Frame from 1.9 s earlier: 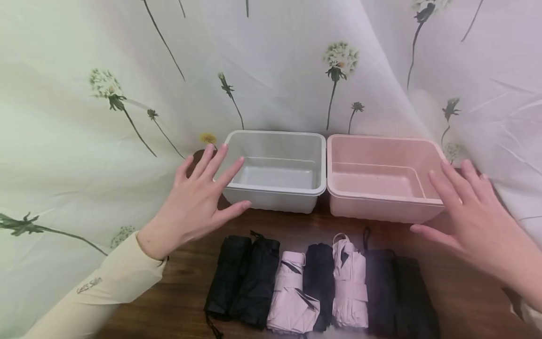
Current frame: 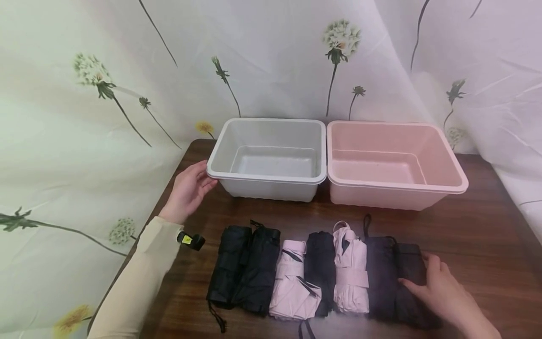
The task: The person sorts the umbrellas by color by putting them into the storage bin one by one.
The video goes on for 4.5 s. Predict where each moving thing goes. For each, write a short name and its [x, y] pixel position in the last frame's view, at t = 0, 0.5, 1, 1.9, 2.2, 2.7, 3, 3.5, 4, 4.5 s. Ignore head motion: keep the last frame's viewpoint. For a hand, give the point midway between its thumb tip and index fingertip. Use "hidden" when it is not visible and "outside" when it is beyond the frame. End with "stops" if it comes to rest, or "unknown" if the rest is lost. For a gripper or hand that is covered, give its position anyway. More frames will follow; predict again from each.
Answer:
black folded umbrella: [414, 284] [411, 283] [424, 277] [451, 264] [452, 249] [434, 213] [406, 193] [358, 168] [334, 154] [320, 152]

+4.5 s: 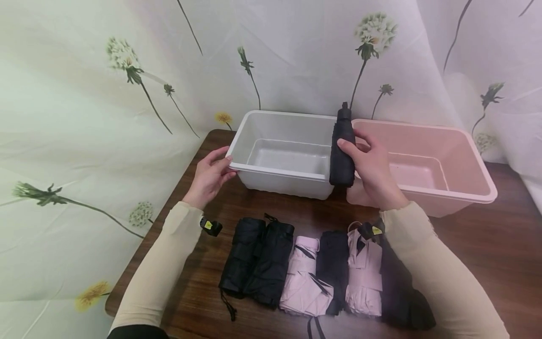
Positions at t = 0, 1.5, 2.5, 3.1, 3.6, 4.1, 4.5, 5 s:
black folded umbrella: [342, 150] [300, 163] stops
black folded umbrella: [398, 286] [398, 286] [398, 286] [398, 280] [398, 280] [403, 276] [425, 260] [431, 232]
right hand: [333, 133] [363, 132] [391, 239] [384, 257] [385, 257] [393, 256] [416, 237] [428, 209]

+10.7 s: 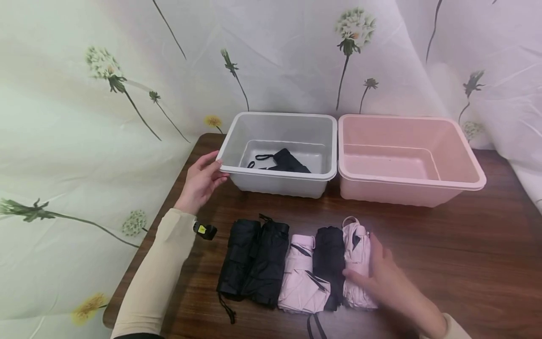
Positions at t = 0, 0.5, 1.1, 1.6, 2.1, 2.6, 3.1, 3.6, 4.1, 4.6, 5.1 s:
pink folded umbrella: [359, 266] [358, 266] [362, 265] [365, 256] [377, 240] [393, 222] [407, 201] [423, 182] [431, 158] [417, 138] [398, 135]
right hand: [347, 250] [348, 251] [355, 251] [358, 243] [370, 227] [386, 210] [397, 193] [412, 176] [420, 152] [406, 131] [386, 129]

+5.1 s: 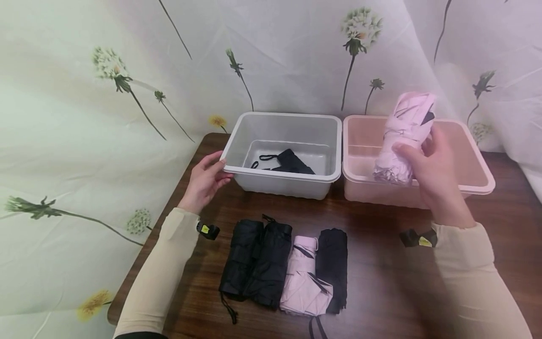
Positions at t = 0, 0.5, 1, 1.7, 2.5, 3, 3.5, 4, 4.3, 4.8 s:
pink folded umbrella: [404, 137] [389, 136] [384, 137] [399, 165] stops
right hand: [392, 130] [379, 128] [385, 126] [388, 134] [370, 168] [333, 218] [320, 239] [316, 240] [317, 240] [321, 240]

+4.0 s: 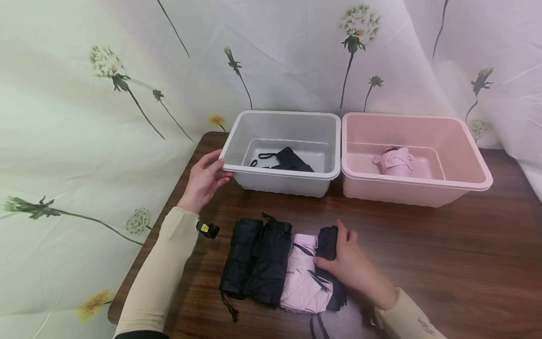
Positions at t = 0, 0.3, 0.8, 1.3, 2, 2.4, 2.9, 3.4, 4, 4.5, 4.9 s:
black folded umbrella: [331, 266] [332, 266] [335, 266] [338, 261] [351, 249] [356, 237] [366, 207] [369, 178] [370, 137] [361, 120] [347, 120]
right hand: [315, 238] [317, 238] [320, 238] [325, 231] [338, 215] [344, 204] [357, 175] [367, 147] [376, 109] [369, 94] [351, 94]

